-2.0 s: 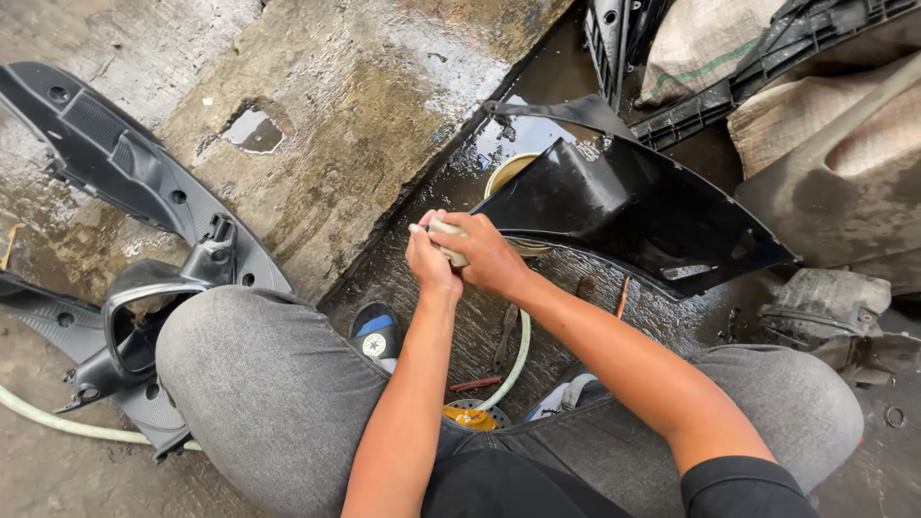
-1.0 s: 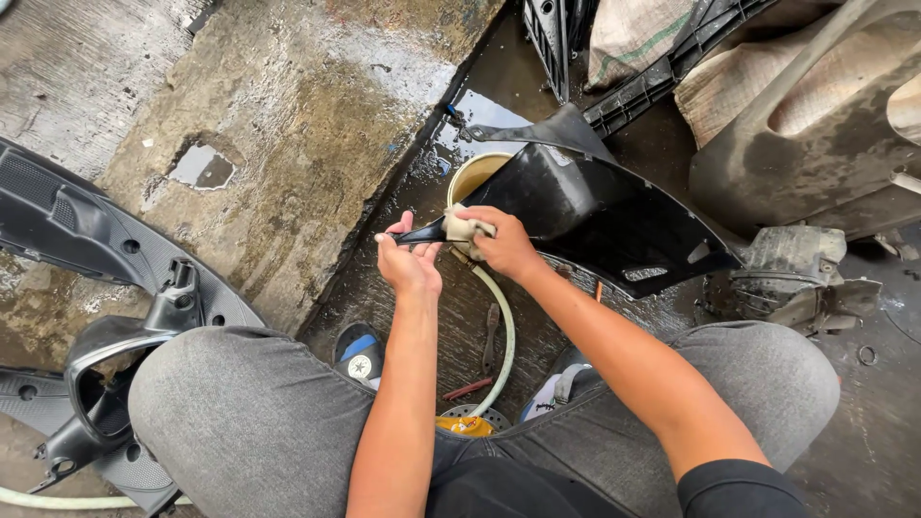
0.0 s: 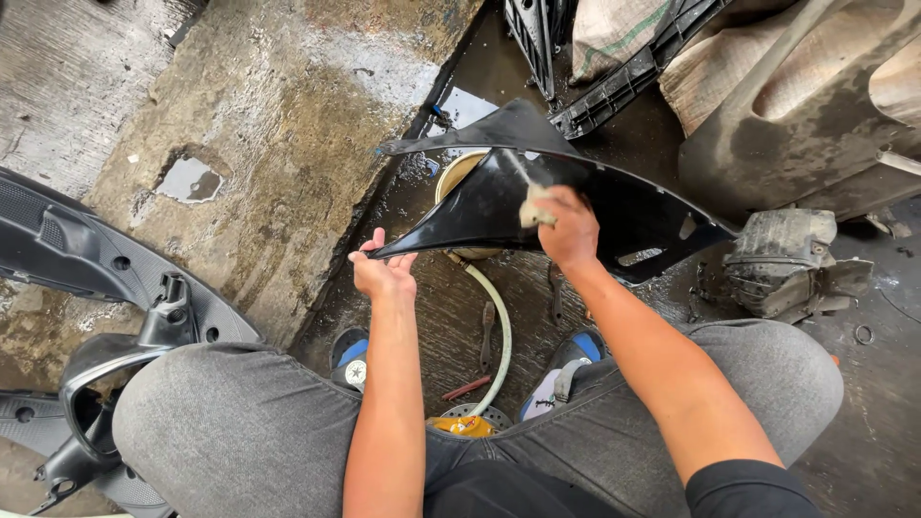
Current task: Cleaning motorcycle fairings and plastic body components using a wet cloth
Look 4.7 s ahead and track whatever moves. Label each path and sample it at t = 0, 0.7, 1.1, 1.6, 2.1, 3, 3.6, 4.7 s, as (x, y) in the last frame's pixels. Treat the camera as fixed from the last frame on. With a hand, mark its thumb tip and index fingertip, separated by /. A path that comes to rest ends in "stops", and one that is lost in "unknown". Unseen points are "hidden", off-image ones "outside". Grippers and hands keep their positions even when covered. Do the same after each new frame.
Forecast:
glossy black motorcycle fairing: (583, 194) (567, 195) (562, 195) (558, 195) (573, 200) (590, 30) (554, 133) (521, 176)
beige wet cloth: (537, 207) (505, 158) (474, 180) (456, 186) (398, 252) outside outside (652, 25)
left hand: (350, 258)/(368, 244) (351, 258)/(368, 246) (353, 269)/(369, 257) (352, 270)/(369, 257) (355, 249)/(372, 241) (472, 93)/(464, 51) (433, 76)/(407, 104) (437, 93)/(418, 135)
right hand: (547, 217)/(534, 207) (521, 170)/(515, 152) (483, 185)/(465, 176) (471, 198)/(448, 181) (406, 272)/(380, 243) outside outside (647, 48)/outside

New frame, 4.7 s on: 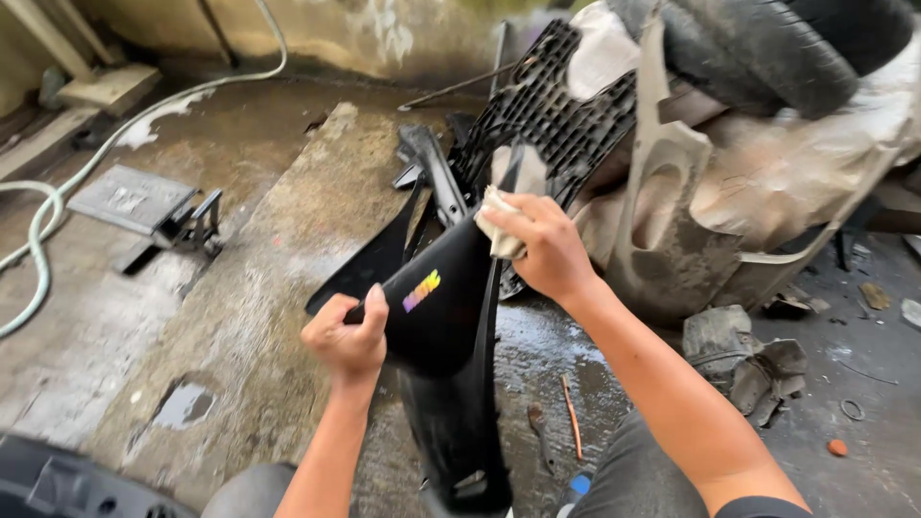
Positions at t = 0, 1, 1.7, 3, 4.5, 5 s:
glossy black motorcycle fairing: (446, 331) (403, 315) (371, 325) (389, 337) (349, 326) (123, 363)
beige wet cloth: (502, 223) (471, 335) (490, 329) (492, 345) (479, 367) (479, 367)
left hand: (374, 288)/(365, 317) (341, 266)/(336, 299) (344, 290)/(324, 283) (368, 287)/(343, 282) (295, 440)/(272, 440) (197, 458)/(107, 477)
right hand: (507, 234)/(480, 212) (487, 338)/(453, 329) (516, 325)/(503, 315) (513, 352)/(522, 334) (412, 324)/(412, 335) (217, 342)/(216, 318)

